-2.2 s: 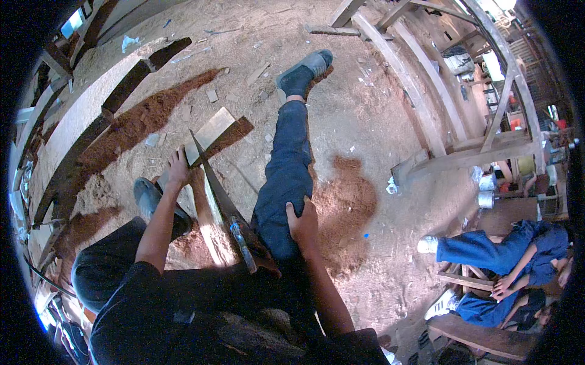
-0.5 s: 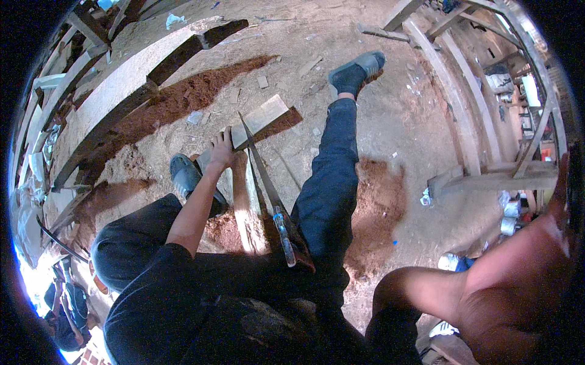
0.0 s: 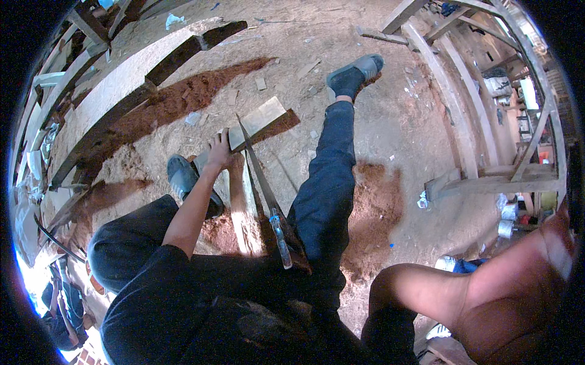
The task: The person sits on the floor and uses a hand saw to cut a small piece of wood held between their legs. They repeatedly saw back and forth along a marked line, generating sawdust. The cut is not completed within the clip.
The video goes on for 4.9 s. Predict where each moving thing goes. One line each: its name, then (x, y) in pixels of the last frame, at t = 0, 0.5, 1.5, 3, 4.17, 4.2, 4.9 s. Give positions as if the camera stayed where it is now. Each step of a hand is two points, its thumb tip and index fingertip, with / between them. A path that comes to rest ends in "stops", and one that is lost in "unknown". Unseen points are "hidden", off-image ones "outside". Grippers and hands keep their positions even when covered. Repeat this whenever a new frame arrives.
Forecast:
hand saw with blue-taped handle: (271, 203) (271, 203) (271, 203) (266, 204) (263, 213) (258, 205) (259, 188)
left hand: (233, 155)/(225, 127) (233, 154)/(225, 126) (237, 154)/(226, 127) (249, 149)/(230, 128) (256, 150)/(241, 130) stops

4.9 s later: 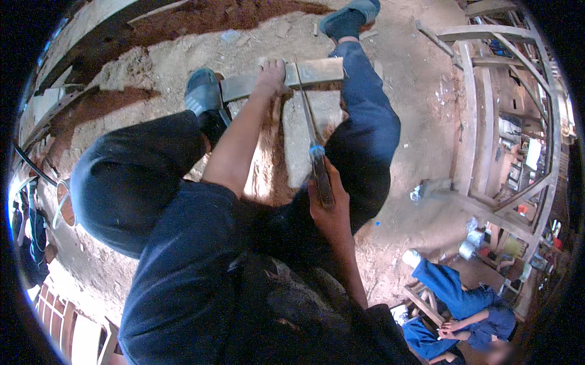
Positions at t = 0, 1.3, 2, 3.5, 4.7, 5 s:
hand saw with blue-taped handle: (313, 134) (310, 142) (305, 145) (310, 157) (305, 126) (290, 131)
small wooden plank: (283, 75) (284, 79) (283, 76) (277, 74) (278, 69) (259, 74)
left hand: (286, 91)/(280, 67) (283, 95)/(279, 67) (282, 93)/(277, 65) (237, 88)/(246, 61) (273, 69)/(269, 60) (255, 85)/(257, 65)
right hand: (314, 202)/(324, 177) (310, 200)/(327, 169) (301, 207)/(317, 179) (314, 205)/(327, 181) (308, 175)/(320, 152) (294, 180)/(302, 160)

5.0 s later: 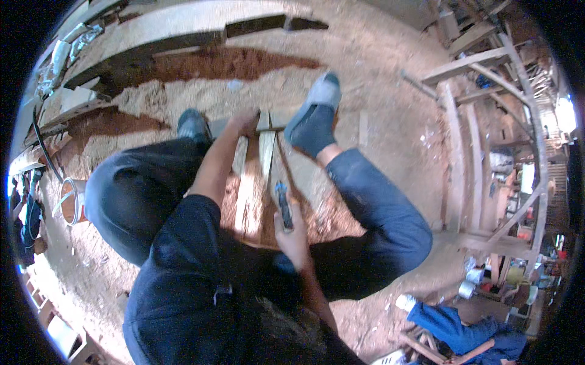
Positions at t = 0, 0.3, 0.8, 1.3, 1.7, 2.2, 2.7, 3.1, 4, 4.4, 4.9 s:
hand saw with blue-taped handle: (278, 172) (281, 188) (269, 163) (278, 162) (279, 165) (270, 156) (279, 172) (277, 177) (273, 159) (274, 163) (278, 184)
left hand: (252, 132)/(256, 114) (254, 138)/(253, 110) (260, 133)/(251, 106) (258, 129)/(248, 104) (253, 137)/(251, 114) (256, 141)/(248, 114) (254, 140)/(249, 116) (249, 141)/(247, 120) (258, 138)/(252, 114) stops
right hand: (278, 213)/(286, 196) (286, 222)/(294, 200) (276, 212)/(283, 189) (281, 206)/(288, 184) (287, 205)/(292, 182) (273, 208)/(282, 186) (285, 210)/(293, 187) (284, 213)/(292, 192) (281, 216)/(287, 193) (281, 216)/(286, 192) (282, 225)/(289, 204)

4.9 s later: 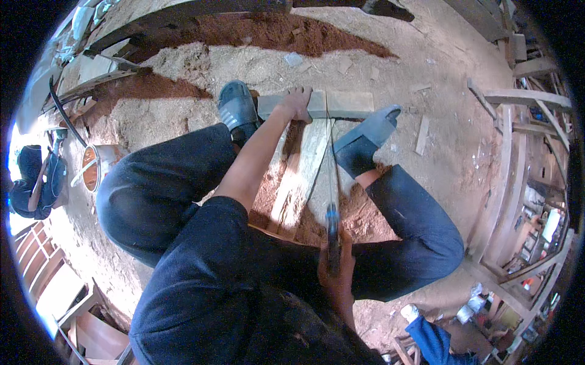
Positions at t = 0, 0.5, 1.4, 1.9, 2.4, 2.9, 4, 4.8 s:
hand saw with blue-taped handle: (331, 190) (331, 178) (333, 175) (333, 177) (338, 173) (328, 179) (330, 188) (339, 181)
left hand: (308, 122)/(307, 91) (297, 115)/(305, 88) (424, 336)/(423, 325) (338, 91)/(341, 81) (298, 113)/(303, 88) (301, 123)/(305, 100) (301, 122)/(304, 100) (315, 107)/(315, 95)
right hand: (326, 234)/(338, 215) (328, 237)/(344, 213) (323, 215)/(336, 196) (326, 226)/(341, 203) (335, 227)/(347, 206) (326, 233)/(340, 215) (326, 232)/(340, 216) (334, 232)/(350, 213)

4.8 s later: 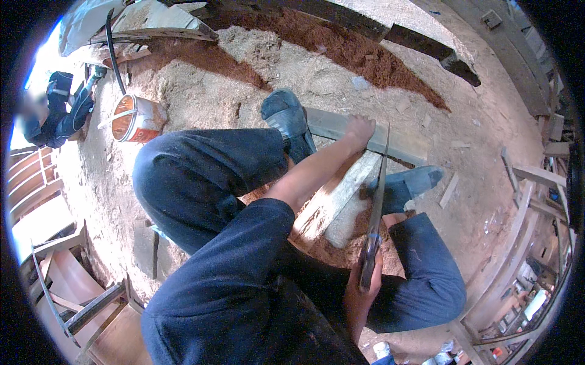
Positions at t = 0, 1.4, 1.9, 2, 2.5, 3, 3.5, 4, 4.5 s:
hand saw with blue-taped handle: (377, 215) (378, 195) (378, 203) (373, 219) (380, 199) (380, 203) (377, 218) (379, 202) (374, 227)
left hand: (365, 135)/(368, 123) (357, 146)/(365, 124) (365, 135)/(368, 123) (367, 134)/(369, 124) (348, 10)/(342, 12) (365, 137)/(368, 121) (370, 134)/(371, 121) (367, 129)/(366, 117) (363, 126)/(365, 118)
right hand: (360, 260)/(376, 246) (358, 249)/(373, 233) (363, 245)/(378, 233) (359, 251)/(376, 236) (357, 250)/(373, 240) (363, 256)/(378, 243) (365, 258)/(376, 246) (360, 255)/(373, 240) (361, 265)/(376, 248)

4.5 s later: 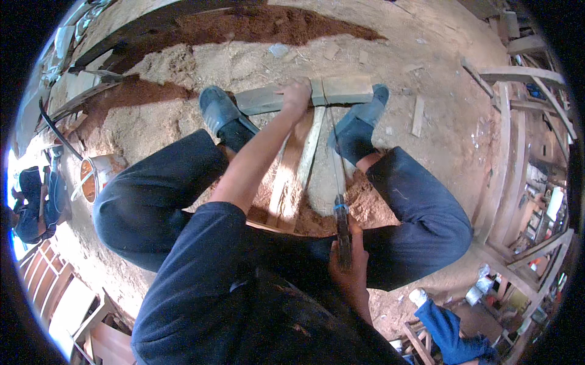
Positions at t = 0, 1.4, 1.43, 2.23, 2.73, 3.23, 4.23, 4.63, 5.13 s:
hand saw with blue-taped handle: (336, 182) (330, 174) (328, 170) (333, 160) (338, 141) (338, 168) (336, 166) (338, 177) (332, 162)
left hand: (301, 89)/(299, 80) (304, 97)/(301, 87) (305, 96)/(302, 86) (314, 105)/(301, 76) (320, 103)/(298, 75) (321, 106)/(300, 78) (307, 81)/(301, 72) (295, 71)/(294, 75) (311, 94)/(303, 75)
right hand: (339, 227)/(348, 203) (328, 214)/(340, 188) (328, 212)/(339, 187) (334, 202)/(345, 178) (343, 199)/(351, 177) (342, 218)/(352, 195) (337, 222)/(347, 198) (339, 223)/(349, 198) (334, 223)/(342, 198)

